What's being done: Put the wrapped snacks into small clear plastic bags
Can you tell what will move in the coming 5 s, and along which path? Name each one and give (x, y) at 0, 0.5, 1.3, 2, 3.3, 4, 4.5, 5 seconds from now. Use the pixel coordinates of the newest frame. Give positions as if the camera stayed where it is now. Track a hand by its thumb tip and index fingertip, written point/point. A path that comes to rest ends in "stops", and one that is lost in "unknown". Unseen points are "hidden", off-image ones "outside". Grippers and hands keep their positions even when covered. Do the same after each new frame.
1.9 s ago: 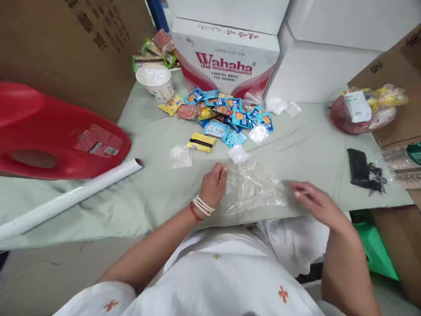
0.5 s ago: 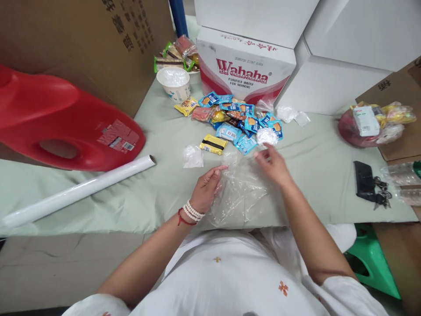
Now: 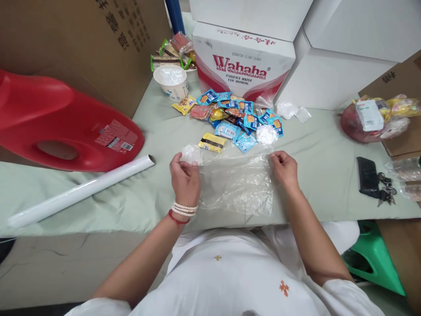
clear plastic wrapper: (236, 183) (236, 183) (238, 193) (243, 195) (256, 187) (235, 174) (237, 173) (228, 179)
light blue snack packet: (228, 130) (228, 130) (228, 127) (238, 171) (240, 179) (237, 179) (237, 179) (231, 178)
left hand: (194, 163)/(182, 154) (211, 179)/(215, 169) (221, 200)/(224, 184) (222, 193)/(224, 176) (233, 205)/(252, 207) (204, 173)/(202, 174) (213, 170)/(200, 147) (201, 178)/(208, 175)
right hand: (274, 154)/(272, 155) (260, 204)/(254, 190) (205, 137)/(211, 134) (242, 175)/(233, 160) (276, 206)/(266, 205) (263, 169)/(264, 173) (237, 155)/(236, 153) (240, 185)/(229, 187)

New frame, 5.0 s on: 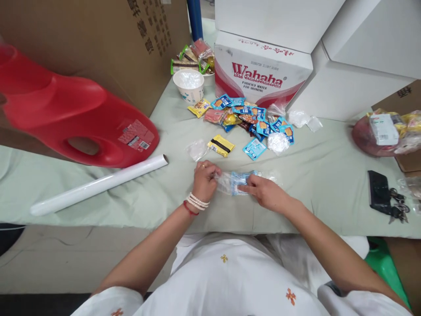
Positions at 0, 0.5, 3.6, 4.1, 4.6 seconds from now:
clear plastic wrapper: (238, 183) (252, 183) (414, 108) (405, 89) (406, 86)
light blue snack packet: (241, 183) (243, 183) (414, 105) (404, 87) (398, 85)
red bowl of wrapped snacks: (381, 133) (381, 133) (386, 122) (382, 108) (379, 109)
left hand: (212, 180)/(219, 177) (226, 183)/(223, 186) unknown
right hand: (250, 190)/(239, 191) (250, 193)/(239, 192) (368, 143)/(377, 142) (360, 131)/(365, 127) (316, 126)/(316, 127)

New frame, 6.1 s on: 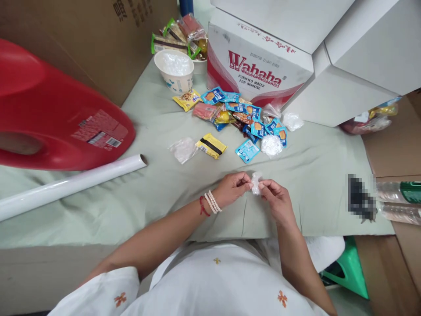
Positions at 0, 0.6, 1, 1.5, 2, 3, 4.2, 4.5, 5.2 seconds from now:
clear plastic wrapper: (256, 183) (264, 180) (265, 183) (257, 171) (262, 200) (261, 201) (255, 192) stops
left hand: (256, 185)/(248, 187) (243, 177)/(239, 173) (256, 187)/(255, 190) (247, 171)/(242, 174) (254, 183)/(250, 167) (258, 198)/(252, 198) (263, 188)/(250, 187) (246, 174)/(238, 181) (256, 188)/(244, 187)
right hand: (260, 184)/(258, 188) (286, 187)/(286, 188) (269, 181)/(269, 184) (272, 182)/(272, 187) (294, 191)/(290, 193) (291, 179)/(284, 179) (273, 184)/(271, 185) (279, 182)/(276, 185) (277, 183)/(275, 186)

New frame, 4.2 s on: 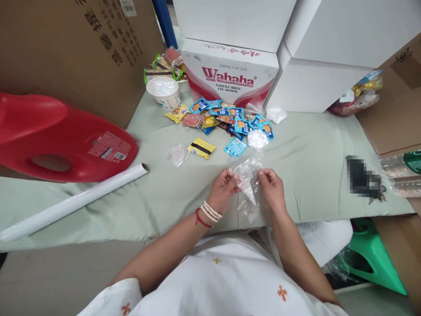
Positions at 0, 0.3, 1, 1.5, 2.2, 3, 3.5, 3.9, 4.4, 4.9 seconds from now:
golden yellow wrapped snack: (210, 121) (210, 121) (210, 121) (210, 121) (210, 121) (210, 121) (210, 121) (210, 121) (209, 119) (248, 179)
left hand: (243, 175)/(236, 177) (229, 166)/(225, 174) (235, 176)/(230, 178) (219, 178)/(210, 177) (238, 182)/(223, 185) (228, 170)/(221, 174) (227, 181)/(231, 173) (230, 193)/(231, 169) (228, 197)/(230, 168) (227, 194)/(226, 164)
right hand: (257, 172)/(258, 174) (261, 169)/(261, 173) (257, 169)/(259, 173) (267, 169)/(270, 173) (268, 168)/(269, 171) (269, 166)/(272, 170) (269, 169)/(272, 173) (281, 155)/(283, 158) (216, 120)/(214, 118) (260, 175)/(261, 184)

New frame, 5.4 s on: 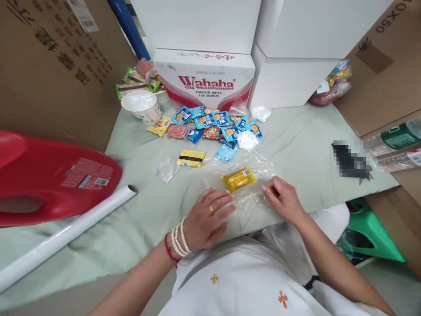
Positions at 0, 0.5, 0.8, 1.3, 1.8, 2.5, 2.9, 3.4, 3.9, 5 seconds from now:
clear plastic wrapper: (245, 186) (242, 176) (242, 177) (238, 176) (236, 181) (245, 180) (236, 170) (275, 141) (278, 109) (278, 109)
golden yellow wrapped snack: (239, 179) (239, 179) (239, 179) (239, 179) (232, 181) (243, 181) (236, 170) (276, 141) (278, 109) (278, 109)
left hand: (224, 218)/(235, 204) (213, 183)/(213, 189) (215, 169)/(210, 166) (217, 170)/(216, 164) (213, 175)/(209, 171) (236, 180)/(229, 171) (239, 181)/(236, 177) (233, 188)/(236, 175) (233, 185)/(237, 181) (225, 166)/(224, 165)
right hand: (261, 189)/(263, 191) (270, 180)/(267, 183) (255, 157)/(256, 153) (243, 166)/(238, 167) (244, 190)/(228, 188) (257, 178)/(259, 169) (241, 179)/(238, 171) (284, 144)/(288, 140) (287, 107)/(289, 104) (236, 165)/(236, 165)

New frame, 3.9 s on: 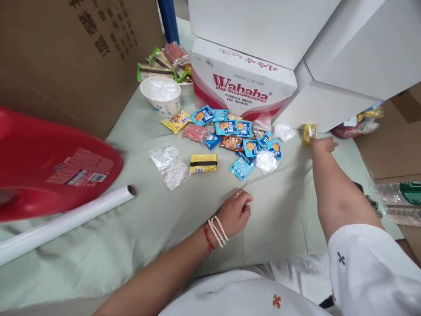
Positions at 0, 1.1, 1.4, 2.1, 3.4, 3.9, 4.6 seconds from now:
clear plastic wrapper: hidden (246, 191) (251, 190) (248, 185) (258, 220) (247, 218) (242, 202)
left hand: (246, 207)/(251, 205) (247, 190)/(241, 184) (234, 178)/(228, 180) (247, 193)/(241, 187) (247, 198)/(237, 203) (241, 202)/(249, 184) (248, 195)/(248, 200)
right hand: (313, 133)/(317, 131) (256, 189)/(254, 187) (271, 202)/(270, 201) (251, 195)/(248, 192) (273, 216)/(270, 217) (255, 209)/(259, 195) (254, 203)/(247, 200)

